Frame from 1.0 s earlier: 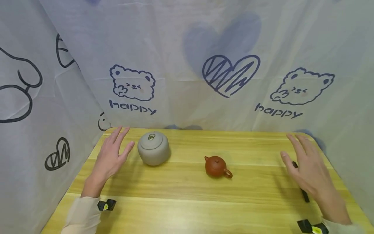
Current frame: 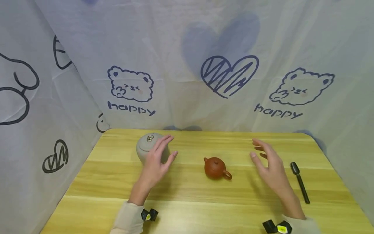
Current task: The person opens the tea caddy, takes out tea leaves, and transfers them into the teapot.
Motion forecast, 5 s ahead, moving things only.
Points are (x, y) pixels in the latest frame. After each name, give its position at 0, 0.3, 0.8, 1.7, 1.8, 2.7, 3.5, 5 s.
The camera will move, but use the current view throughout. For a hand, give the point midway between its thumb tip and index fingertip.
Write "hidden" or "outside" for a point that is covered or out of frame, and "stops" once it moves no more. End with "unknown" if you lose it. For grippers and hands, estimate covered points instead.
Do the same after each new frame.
left hand: (175, 143) (184, 148) (192, 152) (204, 160) (205, 160) (204, 162) (201, 159) (201, 159)
right hand: (247, 145) (240, 148) (230, 153) (218, 160) (217, 160) (210, 158) (209, 157) (214, 157)

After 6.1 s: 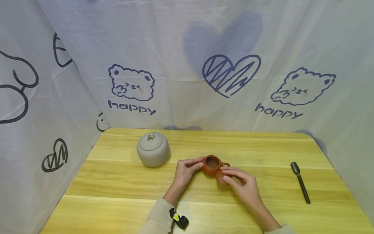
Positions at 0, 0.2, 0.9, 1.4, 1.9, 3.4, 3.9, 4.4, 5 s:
red clay teapot lid: (223, 177) (222, 181) (220, 186) stops
right hand: (220, 172) (220, 175) (216, 180) (216, 181) (216, 180) (216, 166) (208, 158) (198, 152) (182, 148)

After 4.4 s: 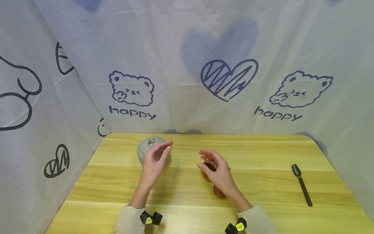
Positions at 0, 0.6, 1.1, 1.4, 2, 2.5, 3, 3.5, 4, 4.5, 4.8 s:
left hand: (171, 144) (154, 138) (152, 138) (153, 138) (153, 138) (151, 138) (152, 137) (150, 137) (149, 136) (145, 134) (141, 134)
right hand: (197, 156) (181, 151) (170, 149) (166, 149) (162, 148) stops

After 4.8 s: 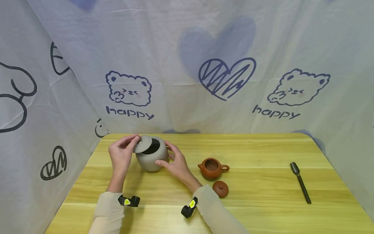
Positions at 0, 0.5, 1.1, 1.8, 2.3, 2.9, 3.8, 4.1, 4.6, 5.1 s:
gray tea caddy lid: (143, 144) (132, 148) (125, 154) (124, 159) (126, 163) (126, 165) (125, 165) (121, 166) stops
left hand: (139, 135) (129, 139) (121, 144) (121, 150) (122, 154) (123, 156) (122, 157) (123, 156) (131, 151) (139, 150)

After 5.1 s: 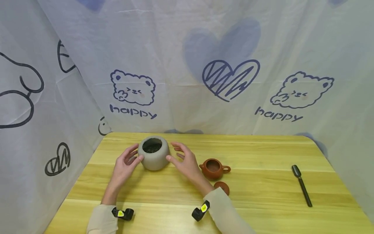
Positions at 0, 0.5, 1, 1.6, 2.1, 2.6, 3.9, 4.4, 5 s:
black tea scoop: (302, 186) (302, 186) (302, 186) (302, 186) (302, 186) hidden (302, 185) (299, 183) (296, 177)
right hand: (169, 148) (175, 150) (192, 155) (212, 159) (238, 161) (270, 166) (297, 181) (295, 183) (291, 176)

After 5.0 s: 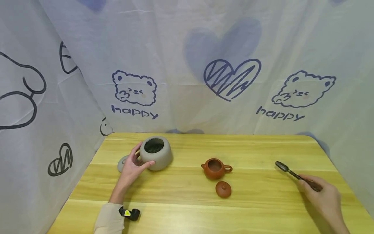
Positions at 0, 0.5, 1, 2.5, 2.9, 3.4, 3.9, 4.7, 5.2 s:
black tea scoop: (298, 177) (290, 171) (276, 164) (224, 145) (207, 142) (192, 139) (178, 136) (165, 139) (162, 141)
right hand: (293, 175) (289, 168) (276, 160) (231, 139) (215, 134) (200, 134) (186, 130) (168, 132) (163, 134)

